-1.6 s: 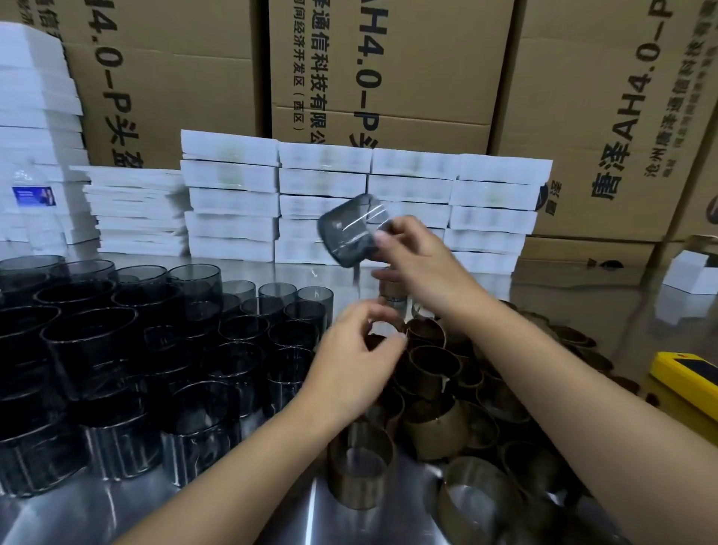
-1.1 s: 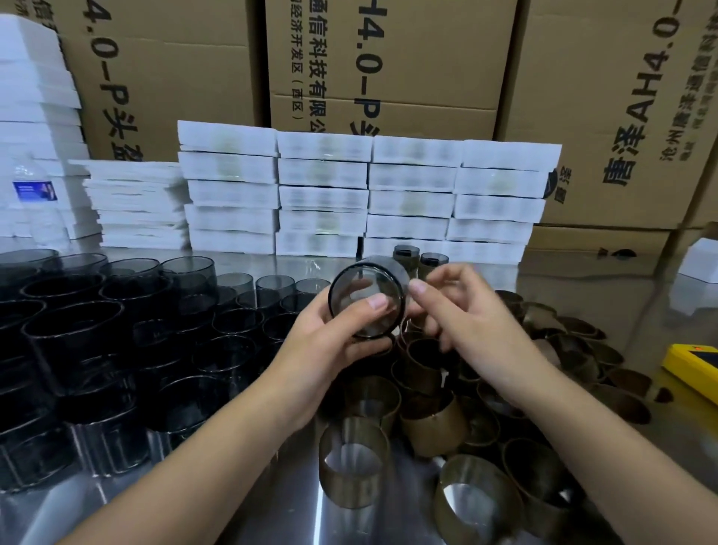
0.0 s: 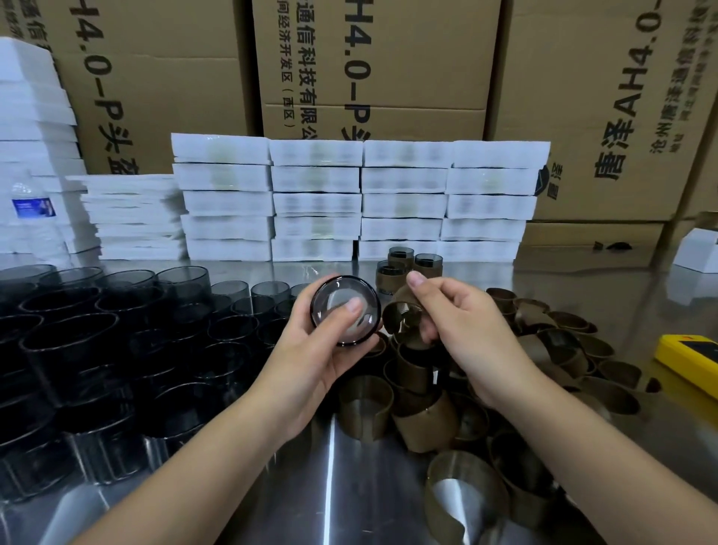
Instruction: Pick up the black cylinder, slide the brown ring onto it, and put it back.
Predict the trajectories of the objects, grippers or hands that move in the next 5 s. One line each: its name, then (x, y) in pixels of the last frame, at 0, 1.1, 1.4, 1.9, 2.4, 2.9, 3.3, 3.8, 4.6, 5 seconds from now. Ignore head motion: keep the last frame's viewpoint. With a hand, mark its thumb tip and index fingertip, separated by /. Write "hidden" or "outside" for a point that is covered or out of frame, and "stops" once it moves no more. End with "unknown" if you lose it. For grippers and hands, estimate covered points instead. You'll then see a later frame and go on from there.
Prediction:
smoky black glass cylinder: (346, 311) (366, 329) (368, 329) (367, 328) (352, 309) (358, 308) (361, 309) (366, 313) (359, 321) (369, 320)
brown split ring: (406, 309) (409, 336) (402, 337) (393, 335) (363, 298) (363, 306) (364, 306) (369, 311) (368, 329) (376, 325)
left hand: (364, 301)/(348, 279) (403, 366)/(372, 283) (400, 365)/(374, 287) (386, 356)/(373, 289) (355, 318)/(350, 286) (356, 330)/(362, 288) (351, 322)/(371, 300) (364, 322)/(377, 300) (324, 286)/(386, 299) (341, 288)/(394, 298)
right hand: (409, 270)/(404, 303) (418, 262)/(405, 306) (414, 264)/(397, 297) (423, 267)/(398, 303) (372, 309)/(374, 288) (391, 300)/(392, 282) (411, 276)/(382, 296) (399, 273)/(370, 295) (397, 288)/(369, 306) (396, 280)/(389, 313)

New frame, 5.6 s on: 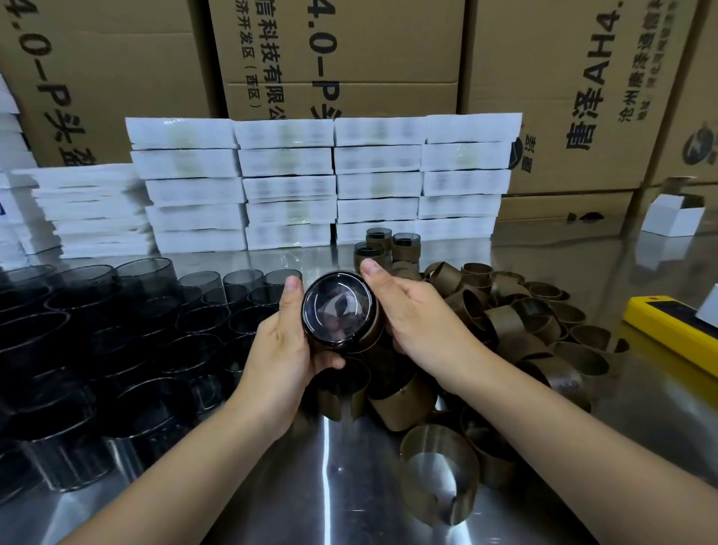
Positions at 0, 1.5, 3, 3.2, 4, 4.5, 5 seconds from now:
smoky black glass cylinder: (340, 310) (350, 274) (374, 264) (374, 264) (374, 264) (374, 264) hidden
brown split ring: (347, 317) (349, 281) (374, 271) (374, 271) (374, 271) (374, 271) hidden
smoky black glass cylinder: hidden (247, 371) hidden hidden (328, 291) (326, 300) (320, 285)
brown split ring: (389, 350) (389, 350) (389, 350) (389, 350) (389, 350) (388, 342) (383, 270)
left hand: (300, 273)/(361, 293) (422, 379)/(430, 335) unknown
right hand: (362, 258)/(371, 323) (339, 273)/(344, 274) unknown

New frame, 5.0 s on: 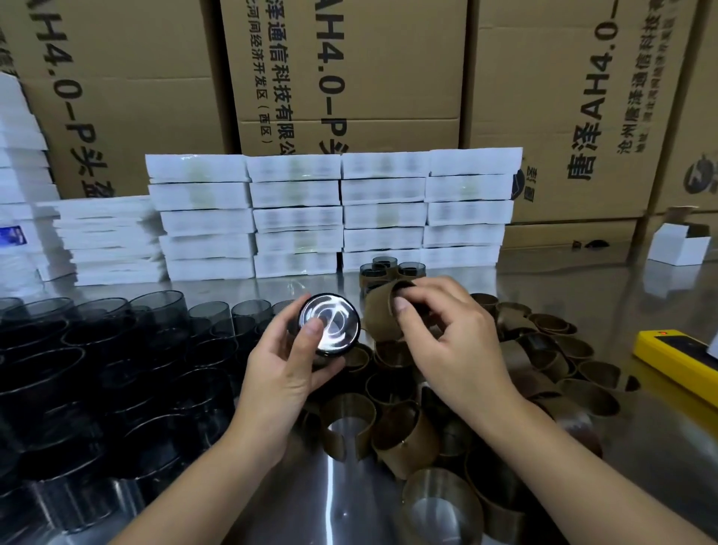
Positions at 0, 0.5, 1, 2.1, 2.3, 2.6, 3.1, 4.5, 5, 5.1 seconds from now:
smoky black glass cylinder: (328, 325) (330, 338) (341, 333) (359, 353) (356, 342) (349, 338) (350, 349) (350, 357) (341, 364) (342, 363)
brown split ring: (389, 311) (362, 329) (356, 329) (359, 340) (357, 333) (357, 335) (363, 346) (356, 364) (346, 367) (346, 367)
left hand: (322, 317)/(319, 294) (361, 364)/(335, 298) (350, 359)/(331, 298) (338, 354)/(360, 322) (337, 351)/(344, 309) (341, 362)/(339, 310) (336, 363)/(335, 316) (298, 316)/(362, 328) (299, 315)/(351, 333) (302, 318)/(349, 335)
right hand: (394, 297)/(387, 295) (363, 338)/(356, 309) (368, 323)/(377, 301) (381, 311)/(377, 325) (386, 303)/(365, 317) (368, 325)/(360, 311) (379, 334)/(353, 311) (371, 310)/(341, 340) (364, 317)/(332, 323) (367, 317)/(329, 332)

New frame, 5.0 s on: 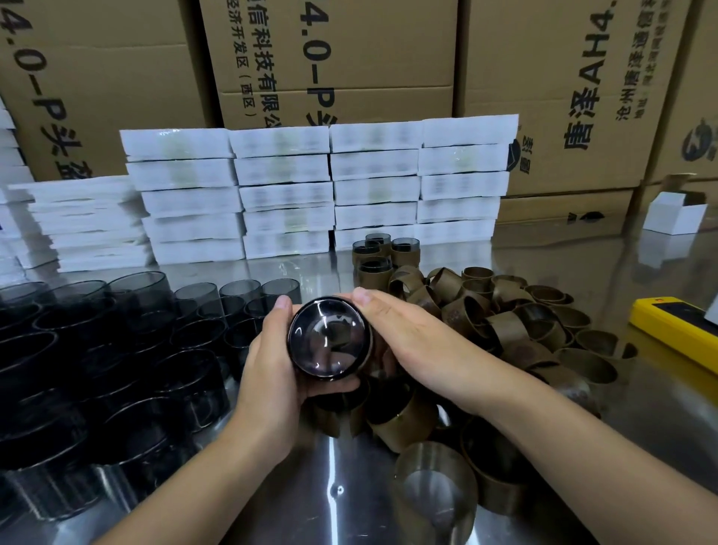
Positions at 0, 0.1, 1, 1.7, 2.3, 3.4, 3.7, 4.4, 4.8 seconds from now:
smoky black glass cylinder: (330, 338) (331, 337) (313, 350) (361, 238) (366, 278) (373, 255) stops
brown split ring: (335, 342) (335, 341) (319, 353) (357, 242) (362, 284) (353, 258) hidden hidden hidden
smoky black glass cylinder: hidden hidden hidden (248, 349) (248, 349) (253, 349) (300, 260) (363, 319) (311, 295)
left hand: (286, 290)/(341, 307) (290, 293)/(339, 309) (311, 321)/(330, 321) (368, 343)/(379, 329) (377, 351)/(389, 343) (379, 367)/(382, 357) (363, 350)/(375, 331) (398, 365)/(359, 276) (359, 316)/(309, 282)
right hand: (354, 288)/(321, 298) (357, 288)/(318, 307) (338, 305)/(300, 307) (371, 239)/(358, 221) (371, 283)/(370, 281) (264, 333)/(259, 331) (320, 250)/(319, 249) (389, 294)/(383, 293) (355, 371)/(366, 372)

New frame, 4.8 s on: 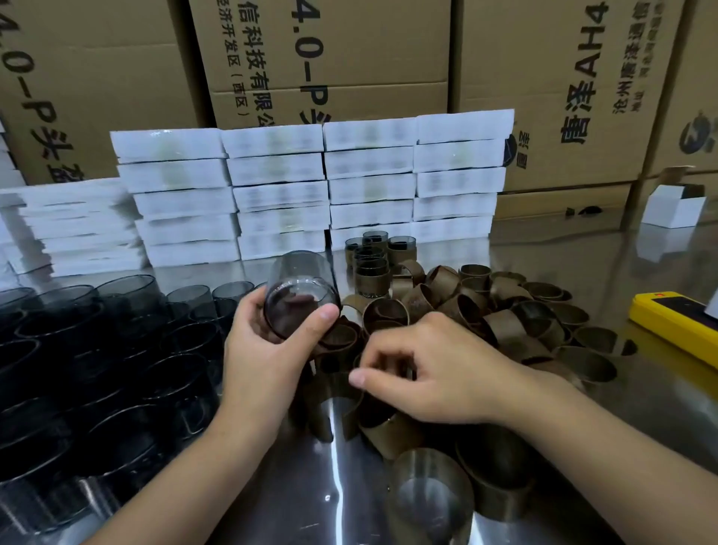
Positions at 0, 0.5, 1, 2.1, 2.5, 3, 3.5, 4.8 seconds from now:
smoky black glass cylinder: (301, 297) (282, 304) (296, 312) (318, 311) (318, 313) (321, 331) (315, 315) (361, 319)
brown split ring: (392, 429) (386, 434) (367, 273) (356, 331) (359, 350) (357, 336) (336, 316) (358, 314)
left hand: (350, 318)/(300, 283) (309, 302)/(296, 288) (310, 308)/(317, 297) (331, 328)/(320, 278) (335, 338)/(319, 279) (365, 361)/(351, 292) (335, 338)/(320, 282) (326, 296)/(376, 298)
right hand: (347, 374)/(359, 374) (339, 399)/(355, 397) (383, 308)/(373, 292) (371, 304)/(376, 260) (360, 309)/(350, 309) (366, 296)/(378, 304) (364, 311)/(351, 277) (392, 259)/(363, 302)

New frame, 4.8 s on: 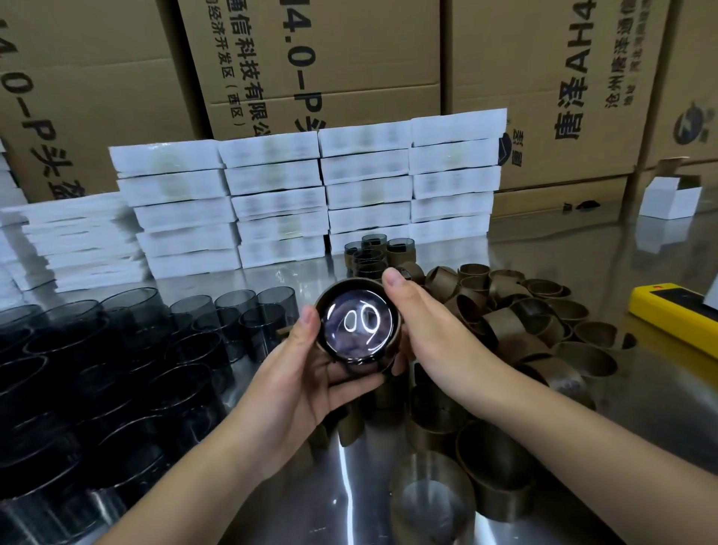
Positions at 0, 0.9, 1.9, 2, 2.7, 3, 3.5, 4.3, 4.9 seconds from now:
smoky black glass cylinder: (359, 325) (350, 326) (353, 263) (352, 261) (357, 260) (361, 260) (367, 260) stops
brown split ring: (357, 319) (352, 332) (353, 274) (352, 275) (356, 266) (360, 265) (367, 265) stops
smoky black glass cylinder: (262, 332) (262, 332) (262, 332) (262, 332) (262, 332) (262, 332) (263, 338) (339, 269) (283, 287)
left hand: (325, 303)/(375, 302) (308, 325)/(364, 311) (357, 344)/(365, 355) (361, 345)/(368, 356) (376, 357)/(382, 364) (379, 357)/(383, 365) (349, 359)/(337, 381) (306, 305)/(297, 274) (290, 293)/(304, 284)
right hand: (389, 263)/(363, 306) (378, 279)/(348, 334) (366, 273)/(359, 255) (367, 284)/(362, 265) (379, 278)/(376, 294) (321, 285)/(307, 289) (258, 336)/(262, 330) (362, 263)/(357, 273) (332, 337)/(333, 336)

